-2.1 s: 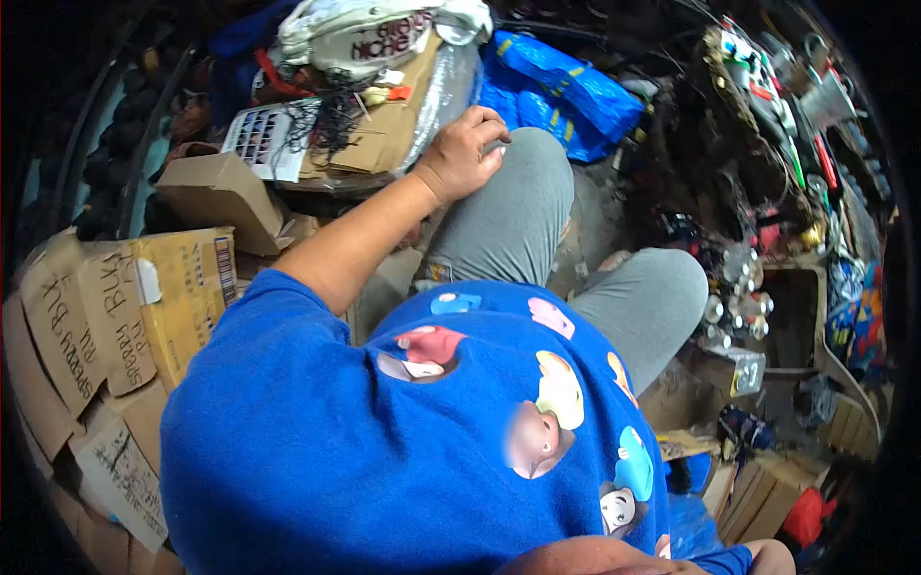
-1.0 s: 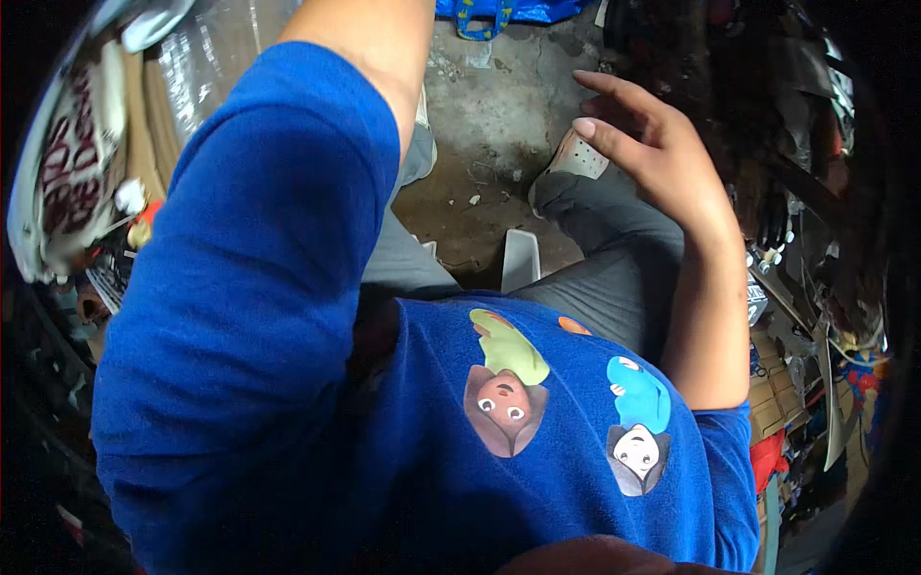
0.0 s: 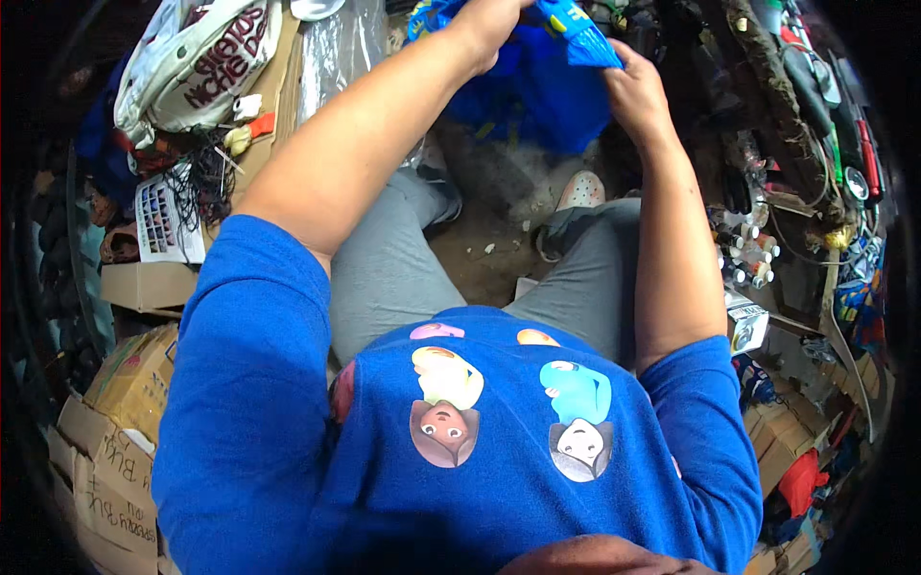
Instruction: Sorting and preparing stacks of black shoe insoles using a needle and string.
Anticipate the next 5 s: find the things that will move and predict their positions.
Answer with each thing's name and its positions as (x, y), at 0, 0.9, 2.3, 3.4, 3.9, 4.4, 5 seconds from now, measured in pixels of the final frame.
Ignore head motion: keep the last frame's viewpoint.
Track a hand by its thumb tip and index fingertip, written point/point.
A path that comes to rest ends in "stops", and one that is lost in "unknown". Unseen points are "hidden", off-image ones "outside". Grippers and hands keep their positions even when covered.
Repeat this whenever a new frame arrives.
blue plastic tote bag: (530, 75) (587, 105) (501, 142) (469, 94) (463, 98) (465, 114) (354, 207)
bundle of black strings: hidden hidden (531, 149) hidden (513, 159) (514, 112) (217, 113)
left hand: outside (520, 95)/(517, 90) (396, 168)/(408, 167) (443, 229)/(439, 232) (451, 221)/(450, 227) (449, 225)/(450, 225) (386, 286)/(386, 265)
right hand: (597, 60)/(587, 42) (680, 91)/(671, 107) (582, 272)/(562, 271) (559, 164)/(549, 142) (557, 166)/(551, 142) (536, 120)/(536, 103) (226, 144)/(176, 92)

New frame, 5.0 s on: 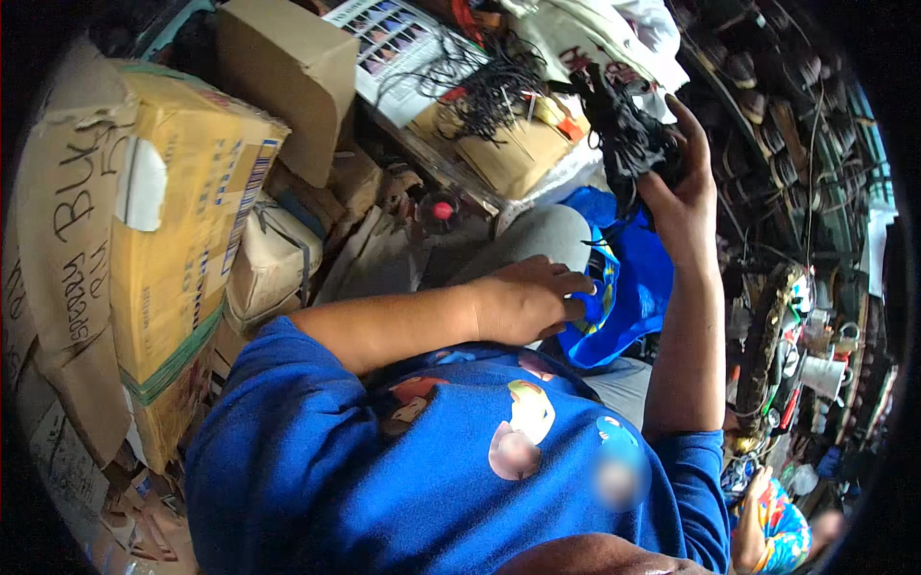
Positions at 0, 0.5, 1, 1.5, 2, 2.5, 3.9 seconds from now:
blue plastic tote bag: (619, 280) (592, 275) (641, 288) (607, 302) (559, 290) (566, 257) (582, 273)
bundle of black strings: (626, 126) (421, 46) (443, 59) stops
large stack of black shoe pieces: (624, 281) (624, 281) (624, 281) (624, 281) (581, 268) (595, 256) (595, 272)
left hand: (558, 333)/(574, 320) (510, 295)/(531, 277) (644, 258)/(666, 255) (640, 250)/(641, 243) (599, 214)/(588, 210) (599, 235)/(586, 229) (621, 246)/(609, 254)
right hand: (641, 171)/(665, 102) (460, 49)/outside (622, 284)/(622, 281) (570, 373)/(573, 369) (577, 293)/(594, 275) unknown

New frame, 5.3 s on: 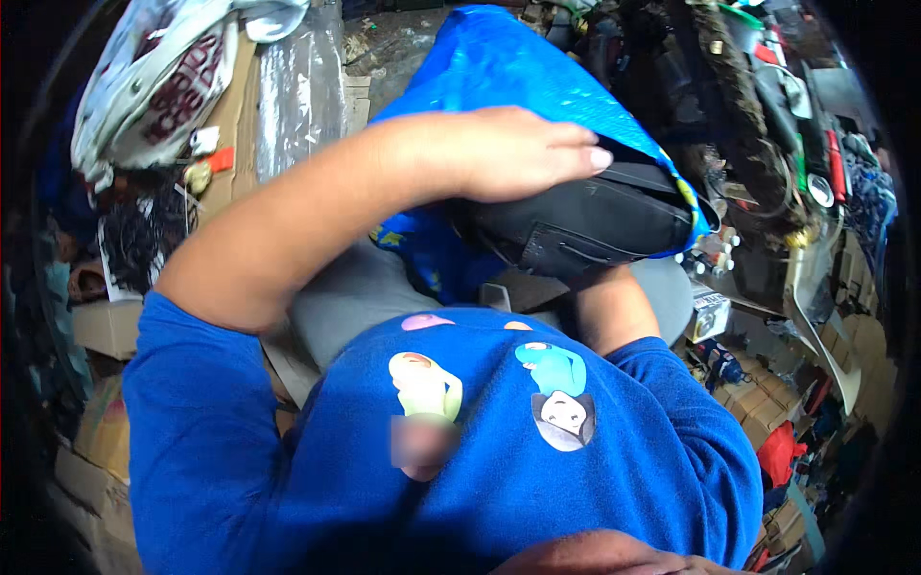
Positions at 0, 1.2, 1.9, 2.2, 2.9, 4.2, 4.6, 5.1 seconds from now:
blue plastic tote bag: (504, 101) (577, 110) (463, 53) (476, 30) (469, 85) stops
large stack of black shoe pieces: (576, 216) (526, 217) (602, 233) (617, 252) (628, 265) (438, 73) (441, 79) (441, 79)
left hand: (603, 162)/(582, 142) (632, 129)/(644, 116) outside outside (462, 150)/(463, 130) (384, 54)/(385, 39) (349, 273)/(342, 232) (336, 268)/(329, 248)
right hand: (555, 123)/(514, 120) (668, 169)/(617, 133) (626, 166)/(571, 136) (635, 173)/(582, 144) (645, 202)/(597, 171) (525, 50)/(530, 43) (566, 189)/(585, 175) (559, 213)/(573, 192)

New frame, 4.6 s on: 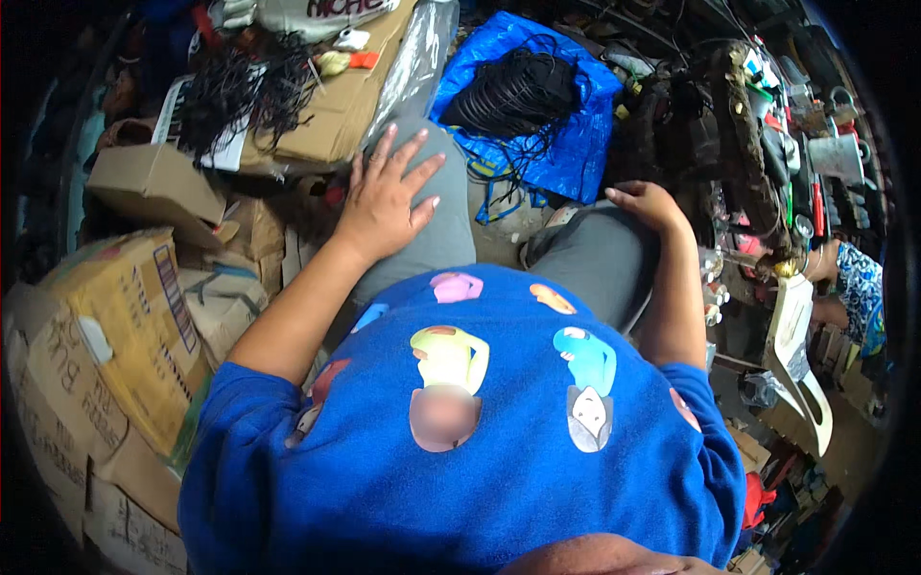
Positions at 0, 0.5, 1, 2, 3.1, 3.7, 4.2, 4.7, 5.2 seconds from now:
single black oval shoe piece: hidden hidden (559, 73) (582, 102) (532, 150) stops
small stack of black oval shoe pieces: hidden hidden (554, 61) (554, 61) (537, 86) (550, 76) stops
black string with two needles: hidden hidden hidden hidden hidden hidden (532, 137) (602, 112) (623, 157)
left hand: (426, 200)/(438, 160) (438, 176)/(437, 158) (513, 60)/(522, 58) (565, 84)/(570, 85) (547, 92)/(527, 76) (551, 62)/(556, 61) (523, 137)/(522, 133) (591, 103)/(587, 121) (615, 138)/(613, 133)
right hand: (608, 194)/(620, 193) (606, 203)/(615, 195) (585, 196)/(585, 187) (597, 197)/(592, 183) (597, 188)/(591, 178) (598, 190)/(592, 174) (596, 197)/(594, 180) (613, 151)/(635, 120) (661, 170)/(636, 149)

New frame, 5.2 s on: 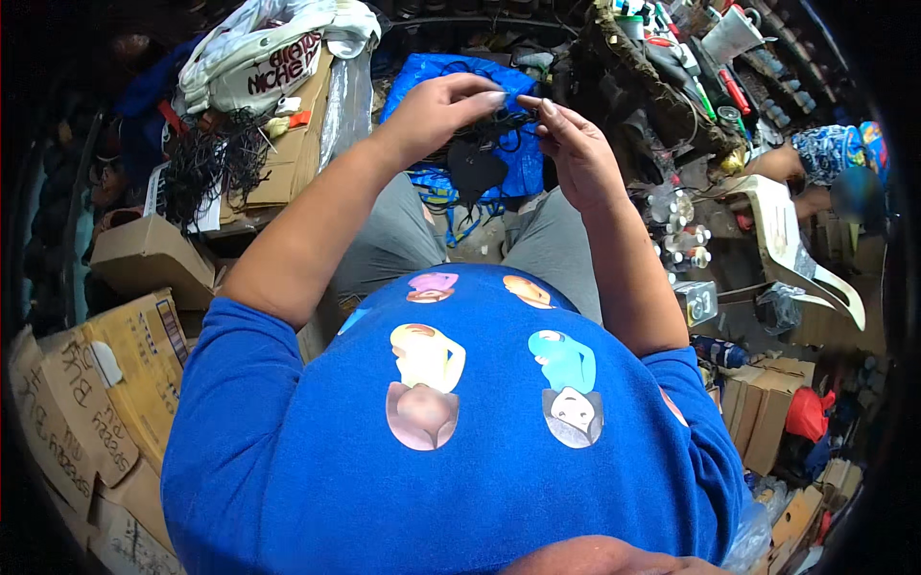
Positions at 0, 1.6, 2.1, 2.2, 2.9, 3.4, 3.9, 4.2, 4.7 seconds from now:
black string with two needles: (512, 115) (491, 138) (510, 144) (531, 158) (581, 232) (554, 195) (533, 172) (538, 199) (571, 237)
left hand: (497, 101)/(501, 103) (473, 130)/(479, 133) (458, 123)/(448, 147) (462, 135)/(445, 157) (529, 199)/(531, 202) (529, 191)/(528, 191) (367, 104)/(364, 105) (371, 106)/(366, 106) (526, 167)/(529, 156)
right hand: (544, 109)/(522, 105) (513, 140)/(508, 144) (566, 164)/(566, 172) (605, 176)/(605, 186) (661, 284)/(659, 293) (557, 217)/(567, 206) (765, 320)/(764, 310) (718, 328)/(716, 330) (642, 221)/(642, 177)

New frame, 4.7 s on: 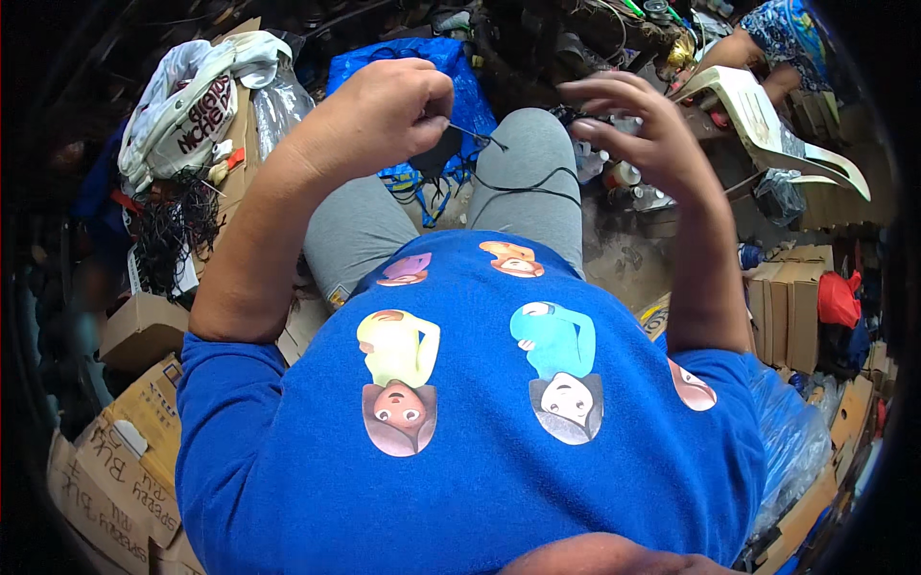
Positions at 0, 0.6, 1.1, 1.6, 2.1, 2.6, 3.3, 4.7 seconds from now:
small stack of black oval shoe pieces: (402, 83) (402, 83) (402, 83) (402, 83) (402, 83) (402, 83) (404, 87) (326, 74)
black string with two needles: (511, 175) (467, 132) (445, 106) (483, 70) (473, 76) (456, 88) (448, 89) (438, 93)
left hand: (439, 121)/(437, 109) (439, 77)/(444, 72) (443, 85)/(445, 80) (455, 43)/(461, 47) (408, 148)/(401, 144) (408, 148)/(403, 145) (403, 113)/(396, 109) (310, 37)/(326, 42)
right hand: (586, 134)/(570, 89) (484, 97)/(476, 93) (459, 106)/(452, 103) (480, 69)/(480, 72) (476, 81)/(475, 84) (458, 89)/(457, 90) (449, 90)/(450, 90) (440, 94)/(441, 94)

